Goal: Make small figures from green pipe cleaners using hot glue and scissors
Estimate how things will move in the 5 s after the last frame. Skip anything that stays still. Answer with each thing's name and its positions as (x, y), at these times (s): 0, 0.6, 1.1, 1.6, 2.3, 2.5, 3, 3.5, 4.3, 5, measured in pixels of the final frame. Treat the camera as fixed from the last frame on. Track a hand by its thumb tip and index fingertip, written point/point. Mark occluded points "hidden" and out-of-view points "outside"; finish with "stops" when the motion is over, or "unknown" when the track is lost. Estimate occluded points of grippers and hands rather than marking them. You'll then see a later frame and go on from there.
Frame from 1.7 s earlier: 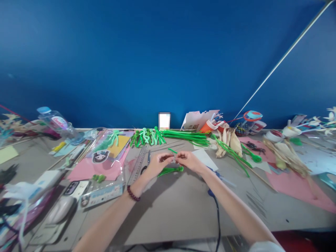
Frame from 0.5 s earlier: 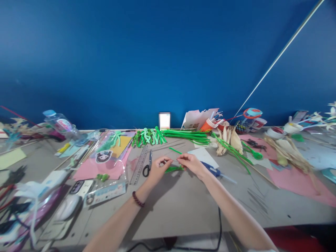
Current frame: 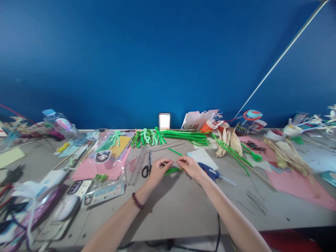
right hand: (178, 162)/(178, 163) (184, 157)/(184, 158) (181, 159)/(181, 161) (180, 161)/(179, 164) (181, 159)/(181, 159) (180, 160)/(180, 160) (179, 161)/(180, 162) (180, 161)/(179, 162) (177, 165)/(177, 166) (175, 170)/(174, 171)

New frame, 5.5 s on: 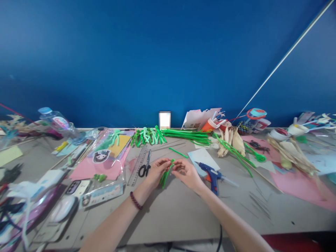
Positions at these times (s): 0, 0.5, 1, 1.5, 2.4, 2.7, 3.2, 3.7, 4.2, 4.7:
left hand: (172, 163)/(170, 162) (171, 162)/(169, 160) (171, 162)/(168, 159) (170, 162)/(167, 160) (174, 167)/(175, 167) (173, 165)/(173, 168) (150, 160)/(150, 161) (147, 160)/(146, 162) (145, 159)/(145, 159) (146, 156)/(146, 159)
right hand: (173, 172)/(173, 164) (174, 170)/(173, 166) (173, 170)/(172, 166) (174, 166)/(173, 168) (178, 168)/(175, 170) (178, 165)/(175, 168) (162, 170)/(158, 172) (151, 170)/(149, 165) (151, 166)/(150, 162) (147, 169)/(149, 165)

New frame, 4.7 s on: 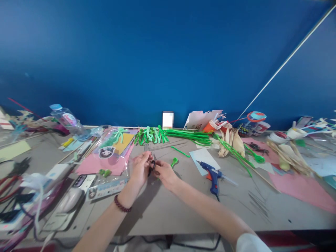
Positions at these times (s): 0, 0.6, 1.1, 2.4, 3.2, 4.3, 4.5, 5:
black-handled scissors: (152, 165) (169, 164) (174, 168) (180, 163) (182, 161) (182, 164) stops
left hand: (150, 153)/(150, 157) (177, 158)/(176, 161) (176, 150)/(174, 156) (178, 159)/(177, 161) (175, 155)/(173, 157) (176, 159)/(173, 162) stops
right hand: (151, 166)/(153, 163) (167, 169)/(168, 170) (172, 171)/(175, 172) (179, 168)/(180, 163) (179, 164)/(180, 167) (181, 166)/(182, 172) stops

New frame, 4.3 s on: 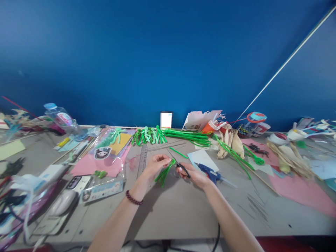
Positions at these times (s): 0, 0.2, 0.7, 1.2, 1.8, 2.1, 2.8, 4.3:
left hand: (173, 160)/(170, 163) (172, 160)/(169, 164) (172, 161)/(170, 163) (172, 161)/(169, 165) (171, 159)/(169, 161) (167, 156)/(166, 158) (170, 158)/(168, 159) (174, 160)/(173, 160)
right hand: (178, 168)/(179, 173) (178, 169)/(180, 174) (177, 169)/(181, 174) (177, 171)/(182, 175) (178, 162)/(180, 170) (180, 165)/(187, 171) (179, 167)/(181, 165) (179, 161)/(179, 163)

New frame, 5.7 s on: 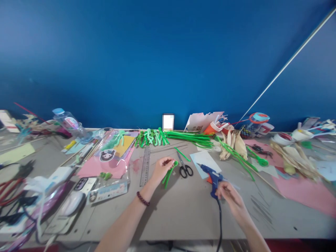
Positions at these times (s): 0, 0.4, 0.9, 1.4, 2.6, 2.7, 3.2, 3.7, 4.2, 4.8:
green pipe cleaner bundle with knotted head: (170, 174) (170, 174) (170, 174) (170, 174) (173, 163) (174, 163) (174, 167) (171, 167) (171, 168) (168, 161)
right hand: (222, 189)/(220, 191) (216, 179)/(217, 184) (211, 177)/(212, 182) (210, 177)/(210, 181) (183, 172)/(182, 171) (180, 167)/(179, 166) (175, 157)/(176, 156) (172, 156)/(172, 156) (175, 152)/(172, 151) (175, 156)/(171, 151)

